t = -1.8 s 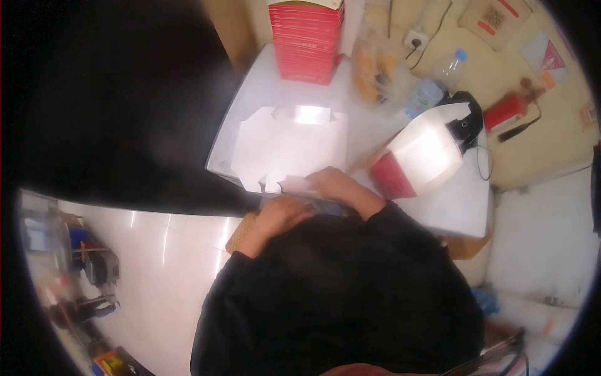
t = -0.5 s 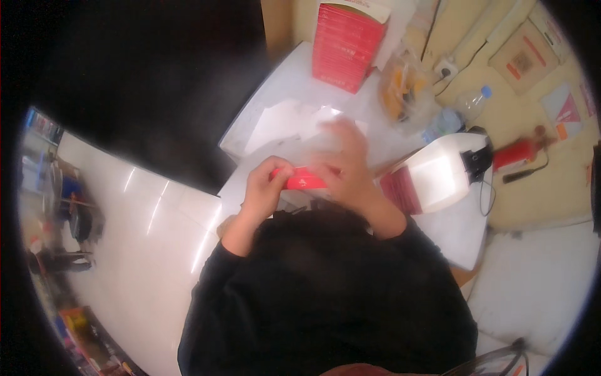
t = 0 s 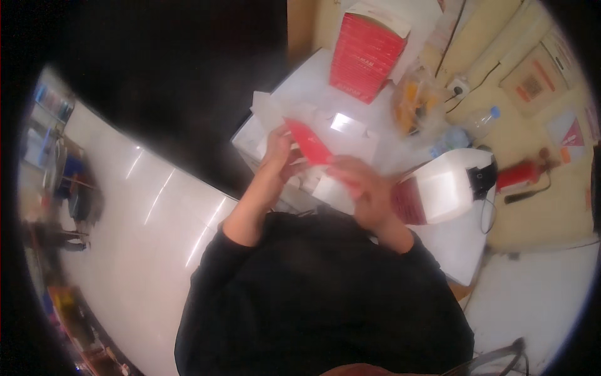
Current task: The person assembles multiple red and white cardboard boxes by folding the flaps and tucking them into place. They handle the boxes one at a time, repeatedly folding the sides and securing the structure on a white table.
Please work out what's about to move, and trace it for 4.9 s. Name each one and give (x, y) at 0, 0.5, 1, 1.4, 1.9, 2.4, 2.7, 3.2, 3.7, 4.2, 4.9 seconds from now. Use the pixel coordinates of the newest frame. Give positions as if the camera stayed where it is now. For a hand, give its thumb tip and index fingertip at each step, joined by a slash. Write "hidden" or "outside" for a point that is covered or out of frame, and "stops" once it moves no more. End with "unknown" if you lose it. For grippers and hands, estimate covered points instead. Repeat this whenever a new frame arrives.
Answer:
red and white cardboard box: (305, 155) (310, 146) (324, 175) (323, 183) (329, 168) (329, 190) (329, 197) (362, 162) (445, 181) (504, 200) (450, 197)
left hand: (288, 141)/(298, 127) (324, 162)/(330, 154) (315, 186)/(319, 184) (328, 216)/(328, 210) (323, 179)/(324, 163) (281, 165)/(279, 167) (288, 184)/(286, 187) (324, 219)/(294, 127) (428, 232)/(422, 160) (410, 224)/(421, 214) (413, 227)/(418, 222)
right hand: (355, 184)/(340, 163) (338, 181)/(342, 156) (358, 164)/(359, 147) (337, 199)/(336, 195) (343, 180)/(360, 154) (365, 202)/(369, 164) (363, 204)/(367, 174) (419, 182)/(414, 148) (438, 238)/(482, 184) (503, 214)/(504, 199) (429, 209)/(426, 207)

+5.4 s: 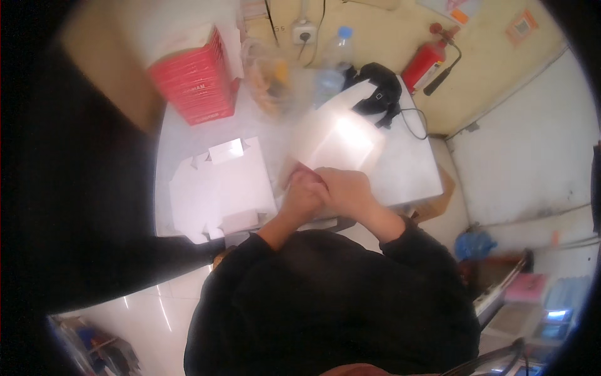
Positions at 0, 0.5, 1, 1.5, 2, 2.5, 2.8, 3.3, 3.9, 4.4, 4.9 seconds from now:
red and white cardboard box: (340, 143) (320, 168) stops
red and white cardboard box: (223, 189) (216, 194) (221, 193) (219, 221) (218, 229) (215, 217) (202, 229) (192, 211) (232, 231) (230, 222) (240, 238)
left hand: (326, 195)/(328, 189) (268, 246)/(267, 241) (249, 244)/(246, 235) (235, 230)/(229, 229) (206, 233)/(212, 233) (195, 261)/(199, 251) (179, 229)/(187, 212) (211, 225)/(217, 214) (251, 247)/(251, 241) (222, 237)/(212, 225) (197, 246)/(201, 252)
right hand: (316, 186)/(318, 175) (245, 219)/(244, 212) (251, 214)/(249, 210) (246, 226)/(248, 223) (221, 223)/(222, 219) (237, 153)/(228, 138) (240, 274)/(211, 257) (222, 231)/(206, 208) (245, 236)/(241, 236) (241, 229)/(240, 192) (263, 228)/(248, 202)

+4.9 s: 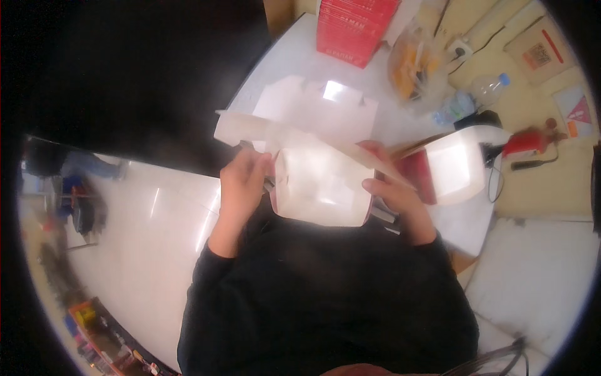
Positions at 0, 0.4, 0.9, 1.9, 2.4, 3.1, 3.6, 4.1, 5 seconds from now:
red and white cardboard box: (319, 177) (330, 162) (355, 133) (478, 155) (454, 161) (453, 177) stops
red and white cardboard box: (317, 113) (317, 113) (317, 113) (317, 113) (317, 113) (317, 113) (311, 126) (299, 149) (293, 155)
left hand: (266, 155)/(262, 164) (274, 188)/(264, 149) (327, 197)/(259, 106) (419, 200)/(427, 194) (418, 201)/(425, 199) (374, 216)/(375, 216) (331, 214)/(329, 208) (305, 168)/(306, 162) (291, 184)/(297, 182)
right hand: (360, 184)/(357, 148) (373, 158)/(370, 128) (410, 204)/(436, 109) (479, 190)/(476, 181) (435, 181)/(434, 180) (363, 185)/(355, 175) (323, 171)/(320, 165) (330, 167)/(329, 165) (372, 112)/(375, 97)

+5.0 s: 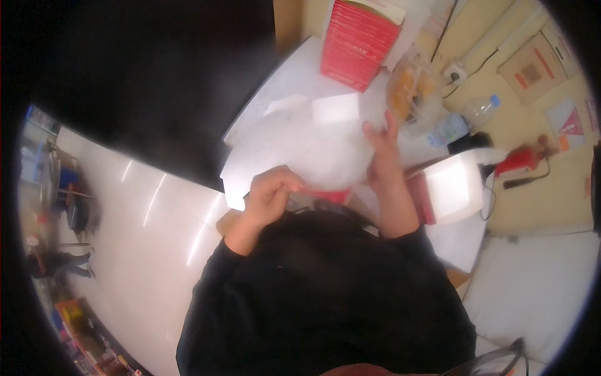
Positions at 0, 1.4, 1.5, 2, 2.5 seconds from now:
red and white cardboard box: (300, 158) (316, 174) (323, 185) (304, 163) (313, 190)
left hand: (297, 184)/(302, 183) (310, 191)/(315, 191) (314, 201)/(316, 200) (330, 196)/(335, 185) (252, 154)/(252, 149)
right hand: (370, 125)/(373, 115) (348, 162)/(346, 144) (342, 173)/(338, 163) (326, 179)/(343, 152) (349, 198)/(350, 160)

